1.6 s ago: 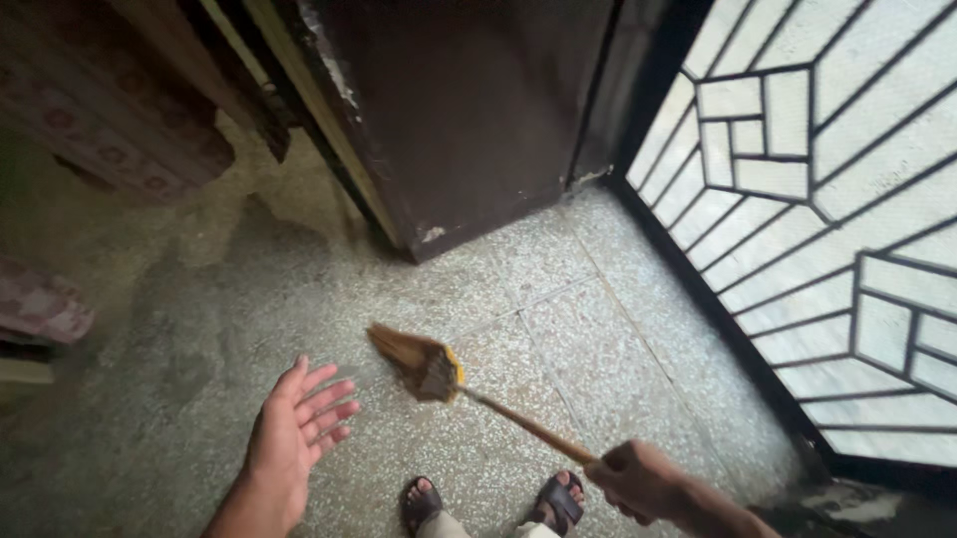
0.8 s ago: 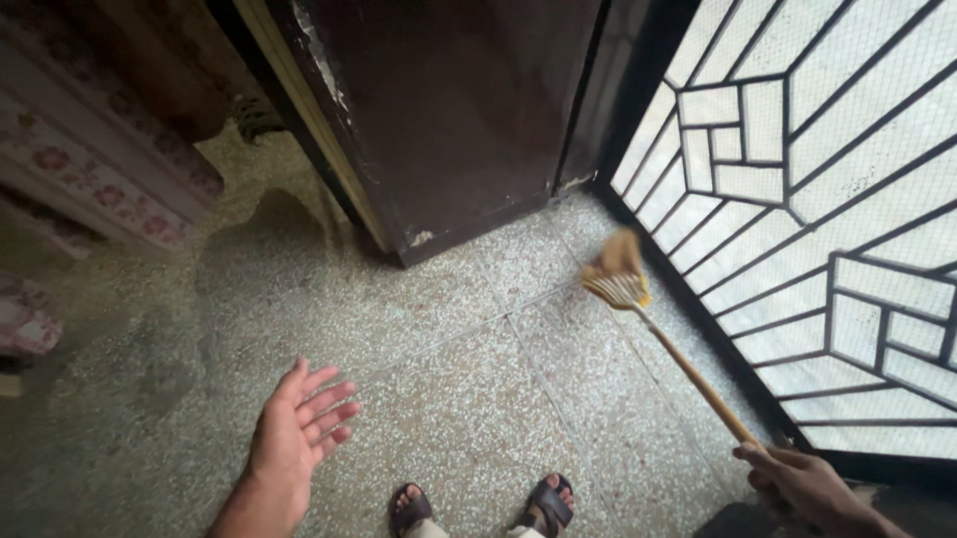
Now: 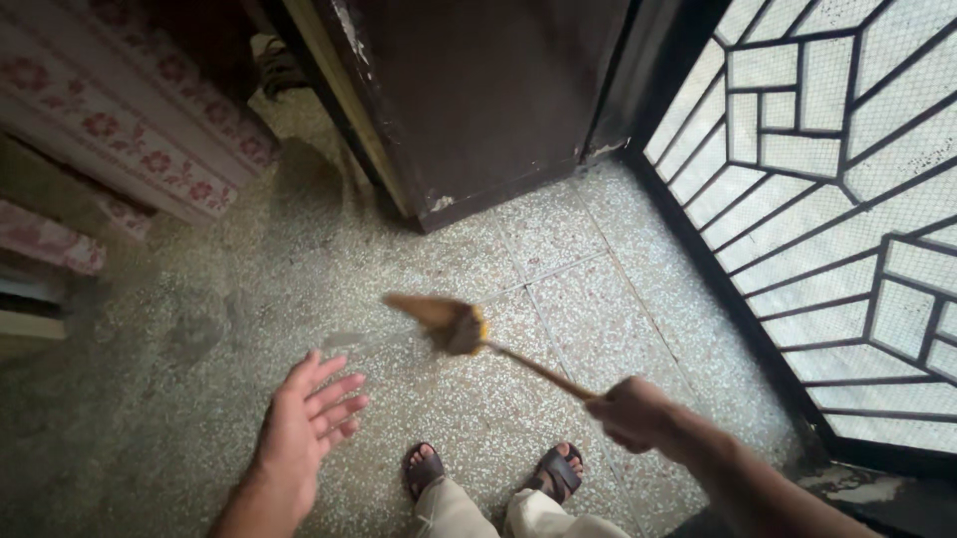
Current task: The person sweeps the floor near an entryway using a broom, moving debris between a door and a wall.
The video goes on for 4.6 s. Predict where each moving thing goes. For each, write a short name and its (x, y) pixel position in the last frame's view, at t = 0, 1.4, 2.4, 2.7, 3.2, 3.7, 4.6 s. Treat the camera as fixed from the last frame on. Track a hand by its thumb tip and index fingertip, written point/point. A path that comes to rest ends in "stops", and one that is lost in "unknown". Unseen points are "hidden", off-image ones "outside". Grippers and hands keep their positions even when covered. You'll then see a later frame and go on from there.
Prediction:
straw broom with yellow handle: (493, 347) (511, 371) (602, 304) (522, 367) (623, 342) (616, 290) (476, 406)
left hand: (313, 356)/(345, 361) (327, 350)/(356, 355) (361, 361)/(386, 365) (345, 378)/(372, 385) (344, 395)/(374, 398) (299, 375)/(340, 376) (163, 477)/(221, 473)
right hand: (587, 406)/(609, 433) (636, 438)/(645, 457) (744, 470)/(732, 480) (667, 476)/(676, 500) (746, 445)/(745, 457) (693, 404)/(687, 414) (554, 494)/(563, 513)

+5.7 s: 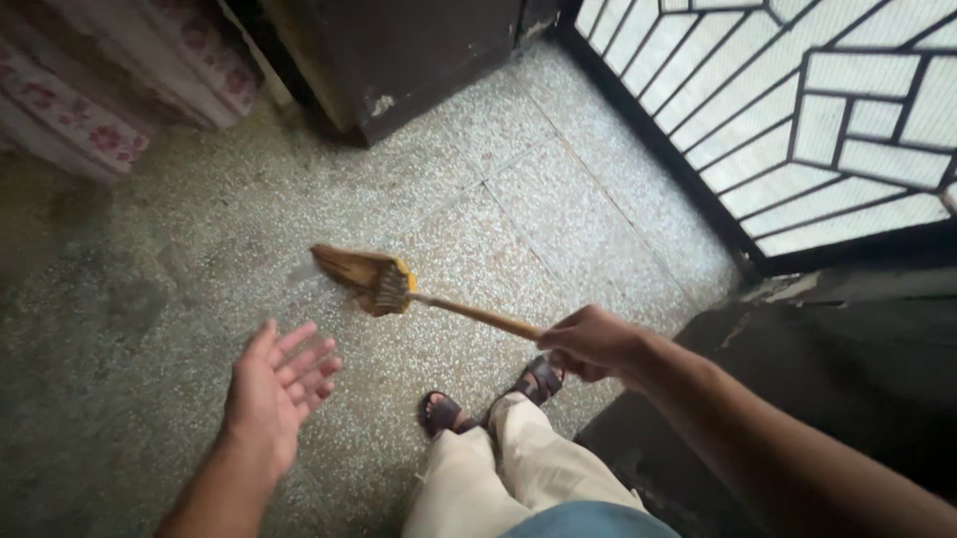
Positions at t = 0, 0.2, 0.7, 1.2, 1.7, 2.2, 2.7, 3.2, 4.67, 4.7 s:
straw broom with yellow handle: (425, 299) (497, 273) (645, 163) (482, 179) (625, 209) (565, 286) (426, 133) (569, 146) (596, 271) (591, 282)
left hand: (267, 324)/(314, 328) (306, 311)/(344, 320) (403, 163)/(429, 187) (369, 82)/(395, 122) (433, 45)/(446, 93) (403, 6)/(417, 64) outside outside outside/(549, 55) outside/(550, 56)
right hand: (540, 341)/(546, 359) (610, 330)/(606, 336) (725, 278)/(716, 294) (560, 266)/(557, 282) (616, 314)/(602, 324) (513, 340)/(501, 341) (394, 226)/(379, 236) (473, 243)/(469, 249) (501, 325)/(487, 326) (502, 332)/(487, 334)

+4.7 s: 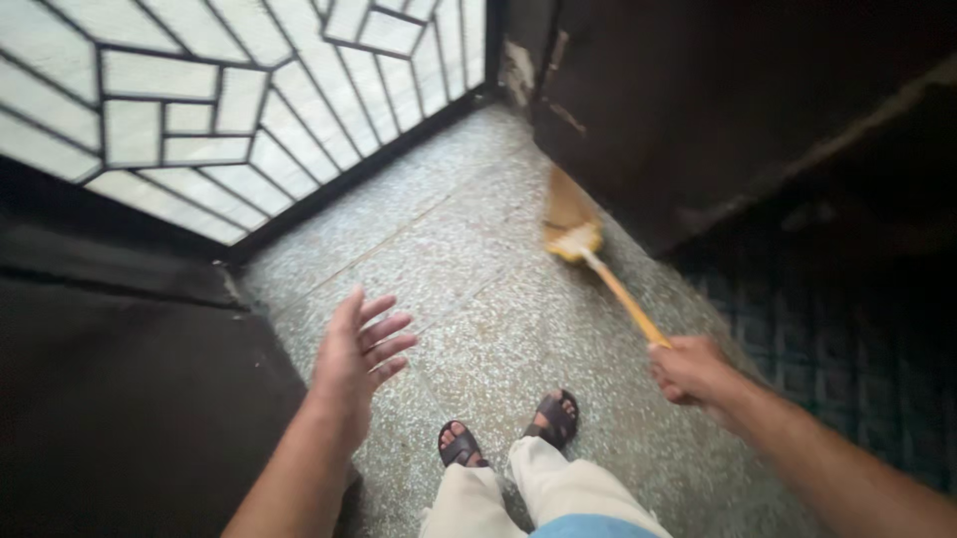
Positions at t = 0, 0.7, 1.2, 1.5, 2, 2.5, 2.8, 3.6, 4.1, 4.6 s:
straw broom with yellow handle: (592, 260) (435, 299) (535, 219) (557, 230) (385, 223) (466, 193) (566, 248) (373, 257) (529, 201) (382, 323)
left hand: (356, 294)/(394, 304) (315, 324)/(355, 328) (323, 243)/(360, 256) (284, 191)/(324, 215) (199, 169)/(246, 197) (247, 144)/(298, 174) (269, 151)/(319, 181) (206, 216)/(258, 238) (224, 270)/(281, 279) (190, 339)/(252, 338)
right hand: (651, 349)/(654, 365) (548, 347)/(554, 363) (619, 303)/(616, 313) (605, 302)/(609, 315) (447, 301)/(447, 315) (542, 304)/(539, 310) (606, 355)/(604, 368) (471, 366)/(466, 370) (603, 280)/(601, 291) (489, 369)/(489, 370)

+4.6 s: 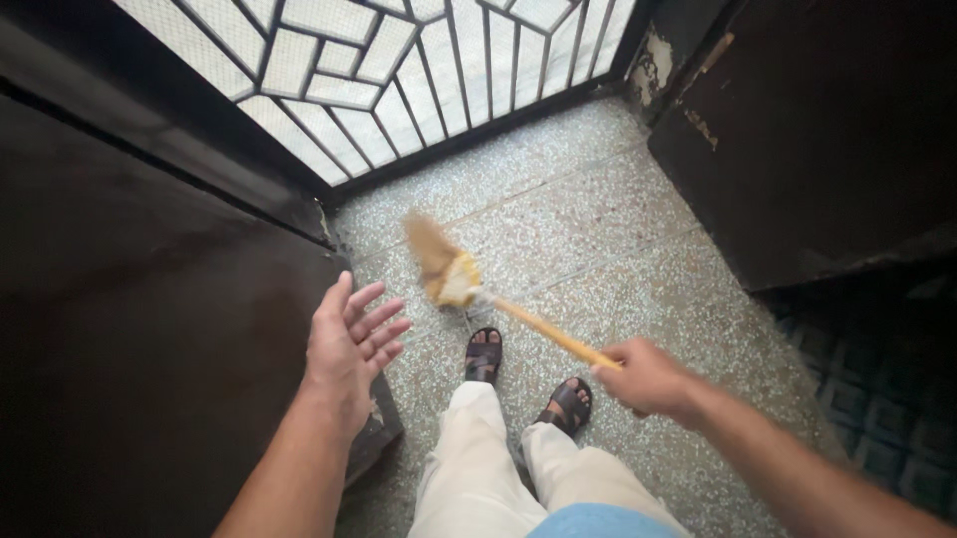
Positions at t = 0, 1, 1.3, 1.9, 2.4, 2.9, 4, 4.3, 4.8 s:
straw broom with yellow handle: (492, 299) (594, 248) (461, 275) (536, 191) (583, 216) (430, 269) (452, 294) (478, 234) (633, 189)
left hand: (343, 277)/(383, 287) (233, 280)/(289, 288) (227, 273)/(282, 283) (244, 258)/(293, 269) (189, 270)/(250, 278) (247, 254)/(300, 263) (278, 244)/(341, 252) (278, 230)/(340, 240) (270, 242)/(334, 251)
right hand: (592, 370)/(588, 371) (664, 317)/(662, 329) (549, 354)/(548, 363) (683, 282)/(679, 294) (669, 276)/(665, 288) (616, 304)/(618, 318) (588, 343)/(591, 362) (665, 313)/(667, 335) (723, 268)/(715, 280)

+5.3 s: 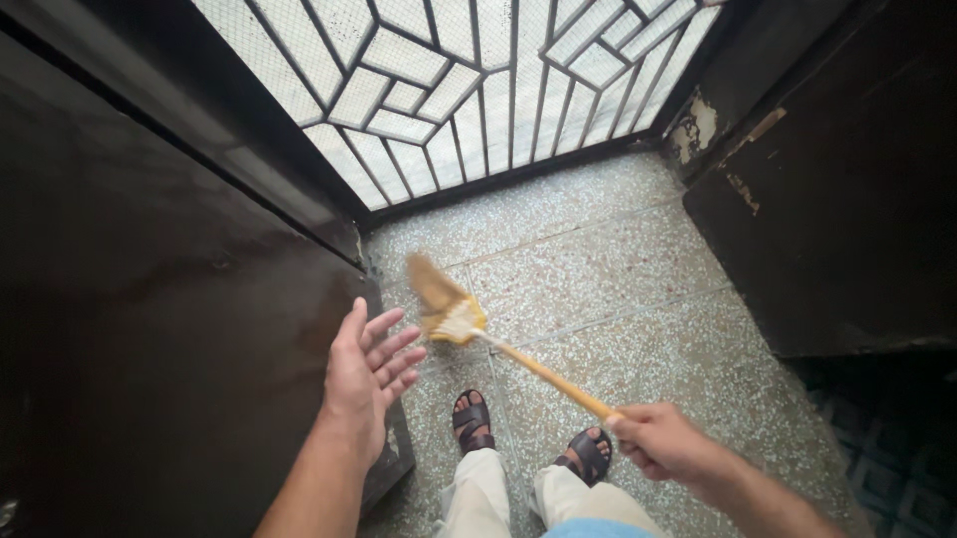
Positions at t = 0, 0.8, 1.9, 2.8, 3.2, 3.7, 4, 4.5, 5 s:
straw broom with yellow handle: (492, 341) (698, 251) (615, 239) (528, 352) (549, 312) (703, 279) (568, 303) (510, 279) (711, 193)
left hand: (358, 303)/(401, 314) (342, 351)/(389, 352) (356, 357)/(395, 357) (333, 418)/(367, 412) (381, 371)/(414, 371) (339, 304)/(374, 313) (299, 253)/(336, 270) (340, 203)/(373, 226) (384, 214)/(412, 235)
right hand: (611, 423)/(606, 436) (805, 342)/(799, 351) (802, 364)/(774, 381) (623, 415)/(624, 443) (710, 425)/(710, 454) (786, 367)/(765, 382) (664, 421)/(664, 443) (634, 415)/(633, 440) (785, 288)/(775, 300)

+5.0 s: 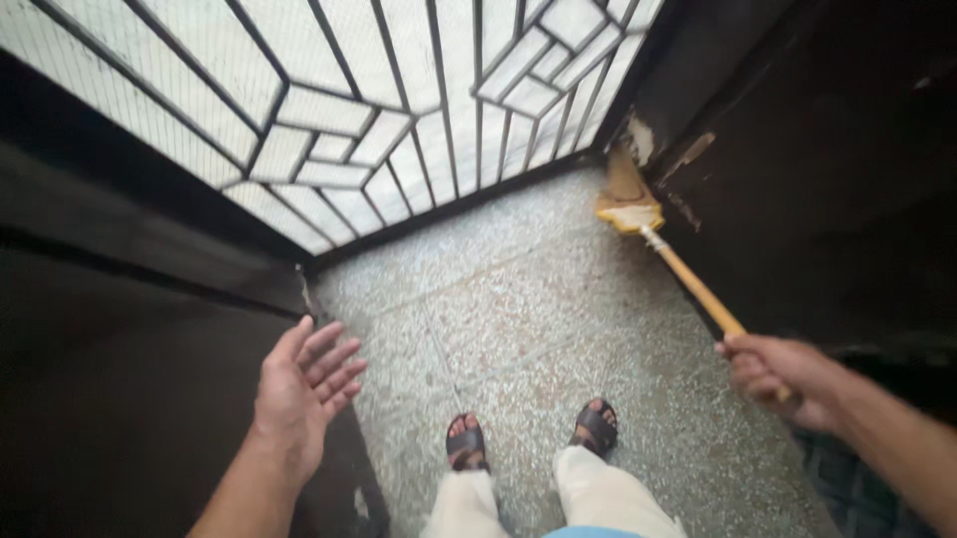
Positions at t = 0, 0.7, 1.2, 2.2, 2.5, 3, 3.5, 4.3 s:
straw broom with yellow handle: (655, 241) (573, 293) (687, 246) (618, 307) (598, 353) (373, 462) (581, 405) (527, 510)
left hand: (304, 321)/(343, 327) (392, 353)/(412, 354) (409, 382)/(430, 379) (348, 460)/(381, 444) (265, 518)/(307, 494) outside/(329, 517) (324, 525)/(364, 503) outside
right hand: (734, 337)/(725, 351) (724, 401)/(736, 419) (777, 328)/(773, 343) (745, 411)/(738, 430) (657, 426)/(665, 428) (511, 525)/outside outside outside

